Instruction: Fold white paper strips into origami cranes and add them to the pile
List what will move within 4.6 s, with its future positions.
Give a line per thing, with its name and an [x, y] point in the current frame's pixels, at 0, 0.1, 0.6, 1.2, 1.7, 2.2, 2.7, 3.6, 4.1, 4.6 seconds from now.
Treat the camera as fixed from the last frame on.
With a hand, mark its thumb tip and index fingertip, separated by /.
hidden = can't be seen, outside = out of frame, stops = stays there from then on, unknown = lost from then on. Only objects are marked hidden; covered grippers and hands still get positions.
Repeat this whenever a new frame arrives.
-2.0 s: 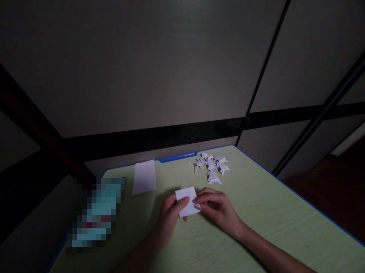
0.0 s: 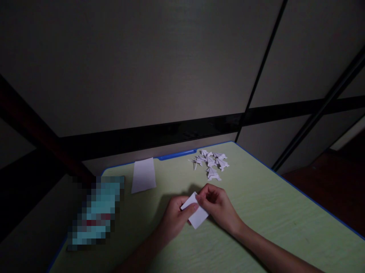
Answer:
folded white paper square: [195, 210] [195, 211] [195, 212] [194, 210] [192, 203] [191, 195] [191, 196] [191, 198] stops
left hand: [200, 205]/[199, 212] [200, 205]/[199, 212] [199, 206]/[197, 208] [198, 205]/[194, 207] [198, 202]/[197, 202] [194, 197]/[194, 199] [195, 197]/[196, 195] [197, 198]/[196, 198] stops
right hand: [196, 196]/[202, 201] [196, 195]/[202, 201] [197, 201]/[204, 212] [197, 203]/[206, 212] [197, 196]/[204, 206] [196, 196]/[200, 198] [197, 197]/[202, 192] [199, 194]/[203, 195] [196, 200]/[195, 201] [197, 207]/[195, 210]

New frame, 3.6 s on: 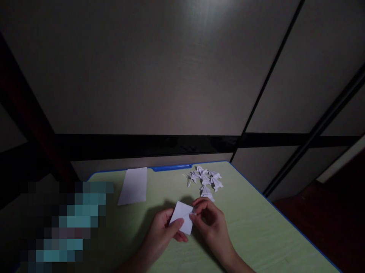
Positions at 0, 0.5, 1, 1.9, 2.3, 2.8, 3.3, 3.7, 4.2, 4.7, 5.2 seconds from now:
folded white paper square: [182, 218] [181, 220] [180, 220] [177, 215] [177, 219] [176, 218] [177, 220] [178, 224] [180, 222] [182, 227] [182, 233]
left hand: [188, 219]/[187, 219] [187, 219]/[186, 222] [186, 220]/[186, 221] [186, 214]/[185, 213] [187, 218]/[186, 216] [186, 219]/[185, 217] [188, 222]/[186, 218] [189, 224]/[188, 223] [188, 220]/[185, 223] [188, 225]/[187, 231] [186, 228]/[183, 225]
right hand: [191, 215]/[196, 216] [187, 221]/[186, 222] [188, 229]/[185, 233] [190, 229]/[184, 234] [188, 231]/[184, 237] [186, 224]/[190, 227] [185, 229]/[190, 230] [188, 225]/[196, 234] [186, 225]/[184, 238] [186, 230]/[180, 245] [187, 227]/[192, 246]

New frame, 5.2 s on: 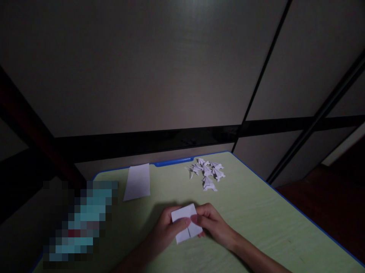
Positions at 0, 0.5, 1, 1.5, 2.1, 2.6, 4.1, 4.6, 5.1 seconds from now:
folded white paper square: [186, 223] [183, 218] [182, 218] [183, 223] [188, 230] [187, 229] [185, 224] [186, 230] [187, 232]
left hand: [190, 218]/[187, 215] [187, 214]/[183, 213] [188, 210]/[184, 211] [188, 216]/[189, 221] [194, 224]/[192, 224] [194, 227]/[197, 229] [191, 219]/[195, 225] [192, 224]/[194, 225] [194, 226]/[194, 227]
right hand: [191, 217]/[197, 234] [191, 213]/[194, 231] [190, 212]/[195, 235] [192, 210]/[200, 232] [190, 212]/[199, 229] [193, 214]/[203, 231] [192, 210]/[196, 229] [191, 210]/[198, 229] [193, 213]/[200, 229]

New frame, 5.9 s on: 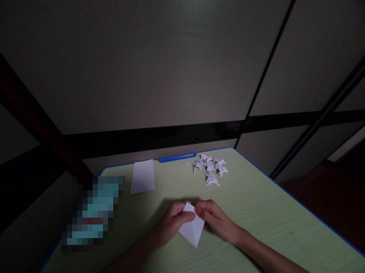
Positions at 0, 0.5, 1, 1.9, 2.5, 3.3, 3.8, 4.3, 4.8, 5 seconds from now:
folded white paper square: [192, 224] [191, 222] [189, 202] [189, 205] [190, 202] [187, 200] [188, 201] [187, 204] [184, 201] [184, 200]
left hand: [196, 215]/[195, 217] [193, 216]/[195, 213] [191, 201]/[193, 202] [195, 204]/[195, 200] [195, 203]/[195, 204] [190, 201]/[193, 199] [191, 203]/[193, 202] [195, 204]/[195, 206] [192, 201]/[192, 200] [190, 199]/[191, 199]
right hand: [196, 209]/[203, 223] [195, 206]/[201, 221] [194, 201]/[201, 203] [196, 202]/[200, 199] [197, 198]/[200, 202] [197, 207]/[197, 210] [196, 209]/[195, 211] [196, 211]/[194, 215] [198, 208]/[197, 206] [194, 205]/[197, 209]

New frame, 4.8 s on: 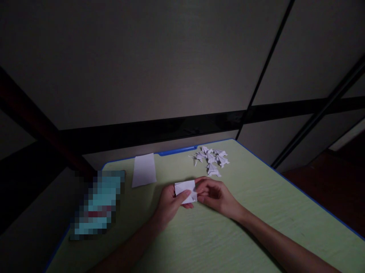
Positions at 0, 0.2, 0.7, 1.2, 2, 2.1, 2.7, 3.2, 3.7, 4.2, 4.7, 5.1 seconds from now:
folded white paper square: [186, 192] [185, 191] [185, 190] [184, 191] [185, 191] [185, 190] [183, 190] [185, 193] [188, 195] [189, 196] [191, 197] [194, 201]
left hand: [194, 192]/[194, 191] [192, 190]/[192, 190] [193, 190]/[193, 190] [195, 191]/[193, 192] [195, 191]/[194, 194] [194, 191]/[193, 193] [190, 188]/[192, 192] [192, 191]/[194, 198] [195, 195]/[196, 201] [193, 193]/[195, 203] [195, 195]/[197, 199] [197, 199]/[198, 203]
right hand: [199, 199]/[198, 196] [196, 195]/[199, 199] [196, 193]/[198, 197] [196, 195]/[197, 197] [196, 192]/[197, 187] [196, 192]/[195, 179] [195, 188]/[196, 195] [195, 191]/[198, 200] [197, 193]/[202, 208] [195, 192]/[196, 210] [194, 194]/[191, 207] [197, 196]/[191, 209]

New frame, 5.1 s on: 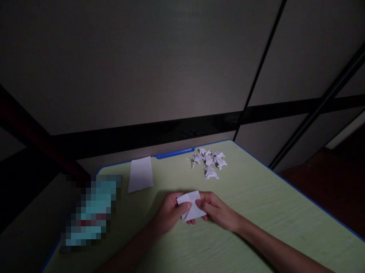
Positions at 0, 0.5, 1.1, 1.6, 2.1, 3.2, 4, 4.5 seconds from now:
left hand: [194, 204]/[195, 207] [194, 204]/[195, 208] [197, 204]/[195, 203] [186, 192]/[188, 196] [192, 198]/[190, 202] [195, 201]/[195, 207] stops
right hand: [194, 201]/[188, 215] [204, 210]/[195, 216] [195, 192]/[193, 194] [194, 203]/[189, 192] [195, 198]/[193, 199] [193, 195]/[196, 199] stops

